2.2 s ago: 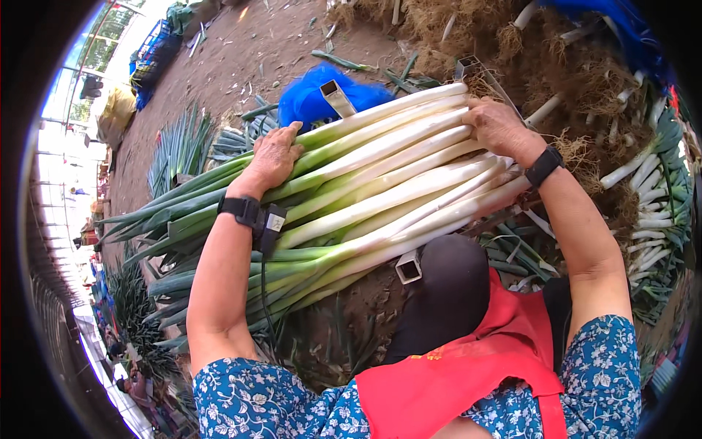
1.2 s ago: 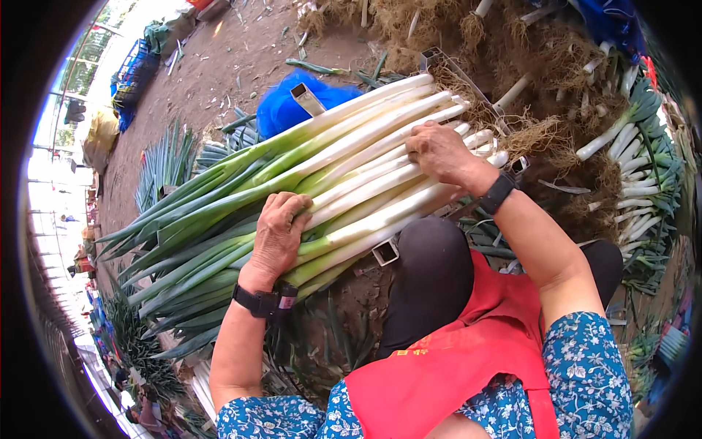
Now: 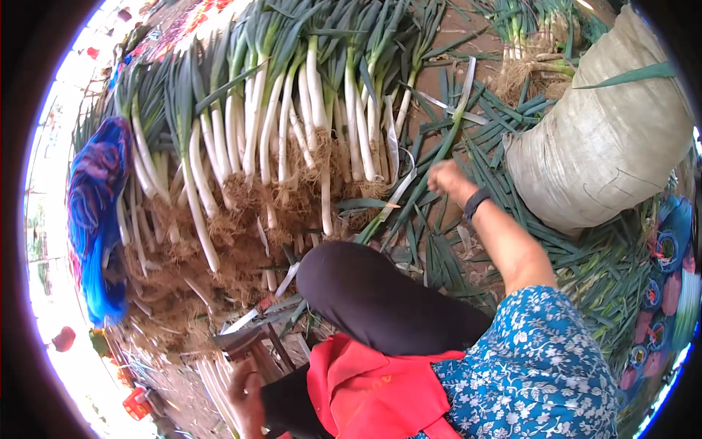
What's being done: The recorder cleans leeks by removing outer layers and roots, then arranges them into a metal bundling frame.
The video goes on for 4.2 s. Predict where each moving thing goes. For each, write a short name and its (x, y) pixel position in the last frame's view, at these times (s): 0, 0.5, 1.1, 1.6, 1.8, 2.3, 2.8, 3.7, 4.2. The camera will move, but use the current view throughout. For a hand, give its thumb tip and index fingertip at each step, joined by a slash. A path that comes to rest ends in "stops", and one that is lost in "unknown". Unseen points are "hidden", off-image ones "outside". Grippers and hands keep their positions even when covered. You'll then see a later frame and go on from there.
bunch of leeks with roots: (367, 115) (362, 114) (392, 113) (448, 148) (512, 199) (450, 328) (378, 375) outside outside
single thin leek: hidden hidden (391, 109) (467, 70) (516, 111) hidden hidden hidden hidden
left hand: (252, 378)/(245, 365) (323, 346)/(319, 339) (326, 334)/(324, 326) (250, 314)/(252, 299) (348, 270)/(331, 235) (444, 309)/(400, 246) (408, 394)/(374, 346) (235, 433)/(225, 428) outside
right hand: (427, 174)/(428, 179) (348, 133)/(378, 123) (396, 140)/(397, 129) (463, 163)/(442, 173) (528, 207)/(486, 224) (433, 307)/(397, 299) (398, 260)/(359, 265) outside (260, 420)/(230, 424)

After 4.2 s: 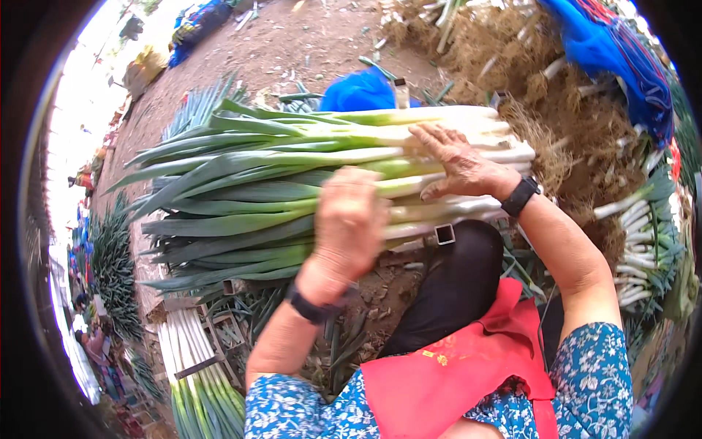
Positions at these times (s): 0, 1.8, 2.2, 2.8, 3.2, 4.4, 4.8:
bunch of leeks with roots: (367, 170) (420, 199) (403, 190) (418, 184) (440, 208) (386, 213) (395, 197)
left hand: (391, 205)/(393, 179) (349, 237)/(355, 212) (355, 217)/(357, 196) (364, 221)/(367, 199) (334, 180)/(343, 158) (374, 226)/(368, 197) (347, 208)/(353, 173)
right hand: (434, 191)/(420, 128) (477, 213)/(476, 192) (463, 183)/(462, 166) (510, 156)/(512, 134) (489, 182)/(492, 160) (482, 214)/(482, 195) (475, 179)/(475, 163)

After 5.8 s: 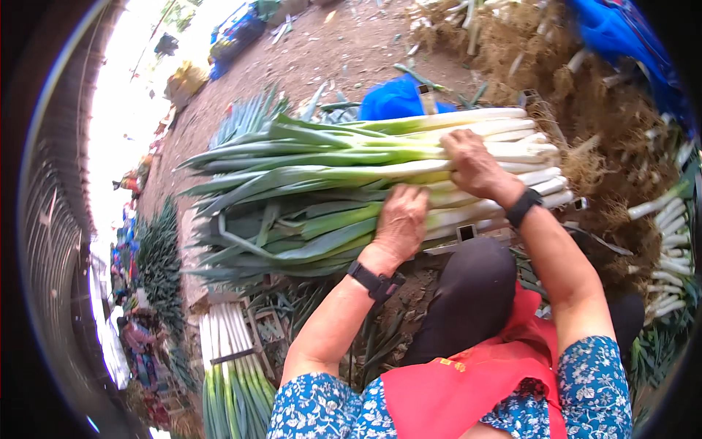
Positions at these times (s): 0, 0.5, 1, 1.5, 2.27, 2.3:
bunch of leeks with roots: (411, 192) (396, 181) (395, 201) stops
left hand: (424, 209)/(427, 194) (410, 151)/(397, 146) (204, 219)/(194, 223) (335, 232)/(335, 177) (436, 166)/(435, 147) (441, 164)/(440, 149)
right hand: (460, 173)/(446, 142) (457, 194)/(458, 154) (451, 190)/(456, 156) (452, 190)/(455, 154) (572, 201)/(569, 174) (608, 206)/(605, 180)

